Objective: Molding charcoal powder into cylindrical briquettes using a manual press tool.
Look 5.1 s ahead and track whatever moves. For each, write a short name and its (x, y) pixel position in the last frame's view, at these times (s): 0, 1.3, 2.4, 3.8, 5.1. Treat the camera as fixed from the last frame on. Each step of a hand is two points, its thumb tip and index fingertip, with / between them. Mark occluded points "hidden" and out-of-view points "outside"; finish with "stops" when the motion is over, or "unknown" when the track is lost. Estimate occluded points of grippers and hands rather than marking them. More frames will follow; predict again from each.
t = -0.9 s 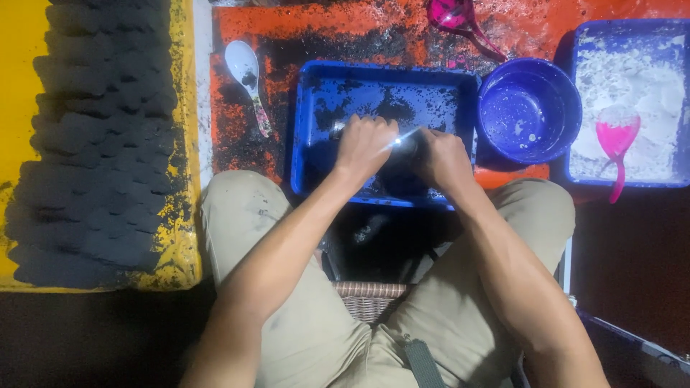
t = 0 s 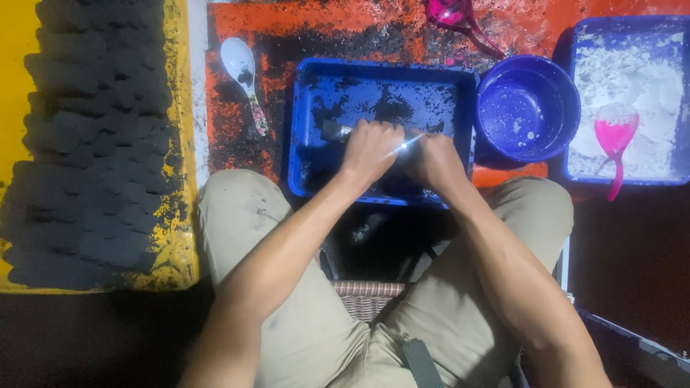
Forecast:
left hand: (385, 131)/(387, 142) (391, 140)/(390, 147) (402, 118)/(408, 106) (388, 126)/(391, 130) (343, 136)/(351, 111)
right hand: (403, 161)/(409, 148) (407, 176)/(409, 148) (403, 163)/(409, 149) (406, 156)/(411, 143) (415, 150)/(418, 131)

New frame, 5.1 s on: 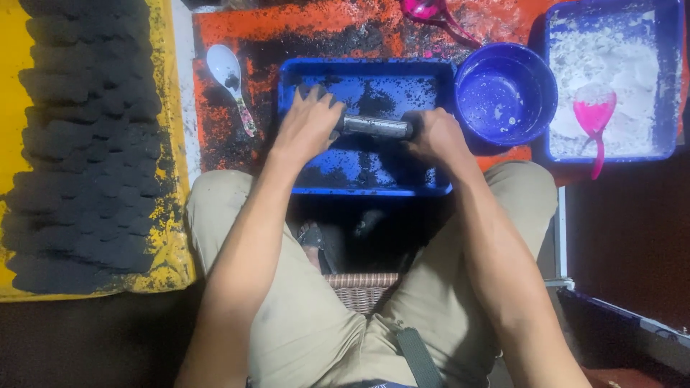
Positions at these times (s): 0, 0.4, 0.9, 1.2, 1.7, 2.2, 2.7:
black cylindrical charcoal briquette: (329, 122) (329, 122) (328, 121) (326, 115) (324, 113) (323, 110) (317, 108)
left hand: (332, 135)/(337, 111) (330, 135)/(335, 114) (326, 132)/(330, 115) (320, 130)/(326, 107) (316, 124)/(325, 102) (317, 119)/(330, 112) (314, 117)/(320, 94)

